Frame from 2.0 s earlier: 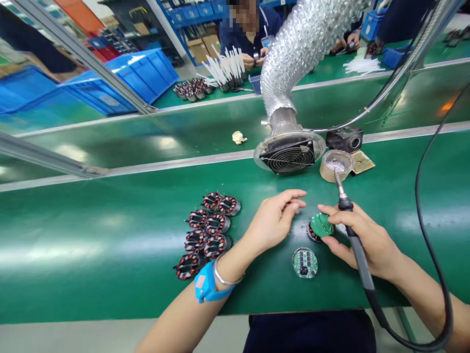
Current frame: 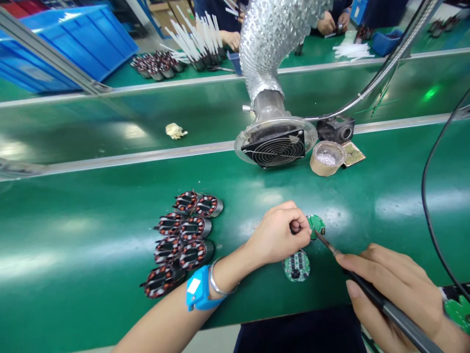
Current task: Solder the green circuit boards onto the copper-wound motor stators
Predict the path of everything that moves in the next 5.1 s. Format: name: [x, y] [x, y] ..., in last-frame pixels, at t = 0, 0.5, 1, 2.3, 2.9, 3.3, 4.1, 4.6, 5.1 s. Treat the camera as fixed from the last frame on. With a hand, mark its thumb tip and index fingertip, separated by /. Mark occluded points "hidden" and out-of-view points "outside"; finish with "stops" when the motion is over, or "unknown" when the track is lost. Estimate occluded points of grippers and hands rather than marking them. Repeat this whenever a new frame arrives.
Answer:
soldering iron: [382, 302] [370, 306] [385, 277] [357, 252] [338, 252] [399, 289] [385, 305] [381, 310] [363, 253]
left hand: [304, 232]/[306, 236] [302, 232]/[305, 236] [303, 232]/[306, 236] [315, 236]/[312, 237] [312, 233]/[305, 237] [307, 238]/[310, 242] stops
right hand: [356, 279]/[338, 261] [350, 279]/[333, 264] [359, 258]/[349, 235] [327, 233]/[322, 229] [324, 235]/[320, 233] [367, 265]/[374, 246] [363, 288]/[346, 271] [363, 290]/[342, 277] [335, 239]/[328, 227]

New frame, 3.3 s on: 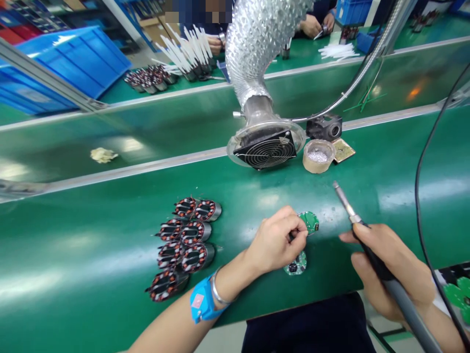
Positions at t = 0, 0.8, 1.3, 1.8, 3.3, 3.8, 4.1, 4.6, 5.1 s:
soldering iron: [382, 270] [374, 287] [371, 292] [353, 242] [328, 236] [367, 269] [363, 271] [358, 272] [364, 283]
left hand: [303, 233]/[305, 236] [300, 234]/[304, 237] [300, 233]/[303, 238] [301, 234]/[304, 239] [297, 223]/[295, 228] stops
right hand: [357, 253]/[356, 232] [355, 274]/[337, 260] [355, 277]/[334, 265] [328, 231]/[320, 220] [314, 223]/[295, 212] [346, 255]/[327, 242] [340, 258]/[322, 244] [339, 262]/[321, 248] [343, 262]/[323, 251]

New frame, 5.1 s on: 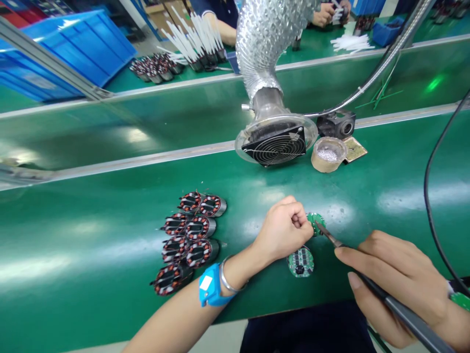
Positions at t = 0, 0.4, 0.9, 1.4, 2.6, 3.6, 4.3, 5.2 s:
soldering iron: [382, 294] [391, 284] [354, 246] [344, 235] [345, 238] [335, 232] [328, 247] [331, 238]
copper-wound stator: hidden hidden [306, 229] [309, 225] [311, 224] [312, 231] [315, 233] [310, 227]
left hand: [304, 226]/[303, 230] [303, 226]/[302, 231] [309, 238]/[308, 226] [301, 232]/[306, 221] [311, 231]/[308, 217] [314, 236]/[323, 216] [315, 235]/[320, 220] [294, 228]/[298, 231]
right hand: [356, 269]/[336, 257] [368, 269]/[350, 252] [325, 233]/[317, 235] [319, 228]/[308, 221] [324, 229]/[309, 218] [307, 241]/[319, 218] [314, 238]/[314, 218] [309, 239]/[315, 221]

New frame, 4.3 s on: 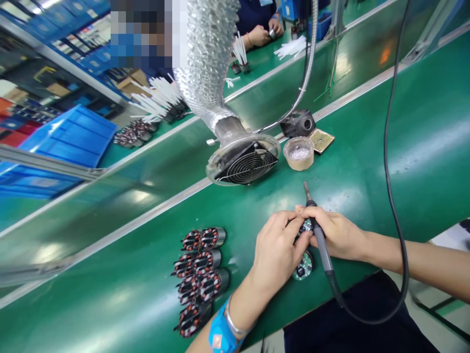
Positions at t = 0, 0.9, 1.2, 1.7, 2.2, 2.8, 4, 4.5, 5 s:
soldering iron: [319, 238] [322, 228] [322, 230] [322, 232] [322, 232] [323, 230] [337, 222] [345, 205] [353, 187]
round green circuit board: [305, 226] [271, 233] [273, 234] [275, 236] [277, 234] [284, 236] [250, 278] [188, 181] [172, 158]
copper-wound stator: [305, 228] [272, 236] [273, 238] [275, 239] [278, 237] [285, 240] [250, 282] [188, 184] [174, 160]
stator topped with circuit board: [303, 265] [303, 265] [303, 265] [303, 265] [303, 265] [303, 265] [303, 265] [282, 265] [177, 157]
left hand: [306, 231]/[307, 215] [285, 231]/[291, 232] [289, 220]/[290, 234] [291, 229]/[291, 231] [294, 232]/[293, 226] [298, 238]/[291, 220] [281, 271]/[287, 232] [290, 293]/[287, 253] [194, 161]/[179, 156]

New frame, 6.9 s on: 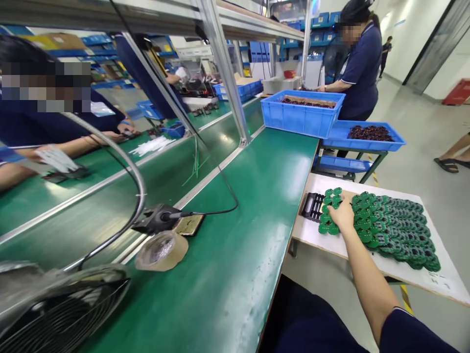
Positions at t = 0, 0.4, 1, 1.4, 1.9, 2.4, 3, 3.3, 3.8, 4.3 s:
panel of green circuit boards: [332, 211] [229, 299] outside outside outside outside outside outside outside outside
right hand: [334, 201]/[340, 198] [243, 284]/[245, 274] outside outside outside/[115, 343] outside outside outside outside outside/[115, 340]

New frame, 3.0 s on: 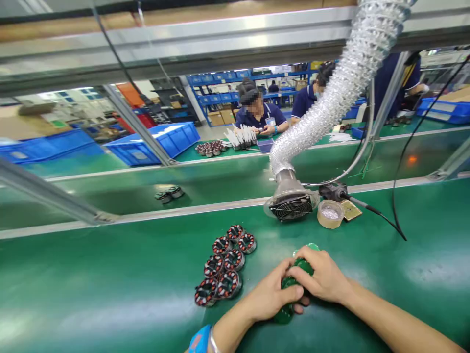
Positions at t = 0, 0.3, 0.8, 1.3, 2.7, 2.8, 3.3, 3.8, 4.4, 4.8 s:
soldering iron: [352, 200] [352, 200] [352, 200] [352, 200] [402, 243] [390, 264] [328, 303] [329, 298] [335, 296] [334, 291]
panel of green circuit boards: [294, 282] [292, 277] [292, 273] [301, 271] [297, 252] stops
copper-wound stator: [228, 284] [228, 284] [228, 284] [228, 284] [290, 308] [299, 304] [308, 298] [310, 300] [313, 297] [314, 291]
left hand: [309, 289]/[306, 271] [301, 267]/[302, 275] [302, 282]/[295, 258] [294, 256]/[290, 236] [297, 337]/[295, 291] [308, 333]/[304, 288] [301, 295]/[302, 296] [280, 291]/[279, 290] [303, 318]/[297, 295] [293, 352]/outside
right hand: [292, 269]/[293, 267] [297, 249]/[301, 254] [287, 276]/[293, 275] [305, 284]/[302, 239] [379, 241]/[411, 235] [371, 255]/[379, 241] [310, 318]/[310, 294] [311, 318]/[313, 295] [314, 317]/[318, 292] [314, 307]/[316, 287]

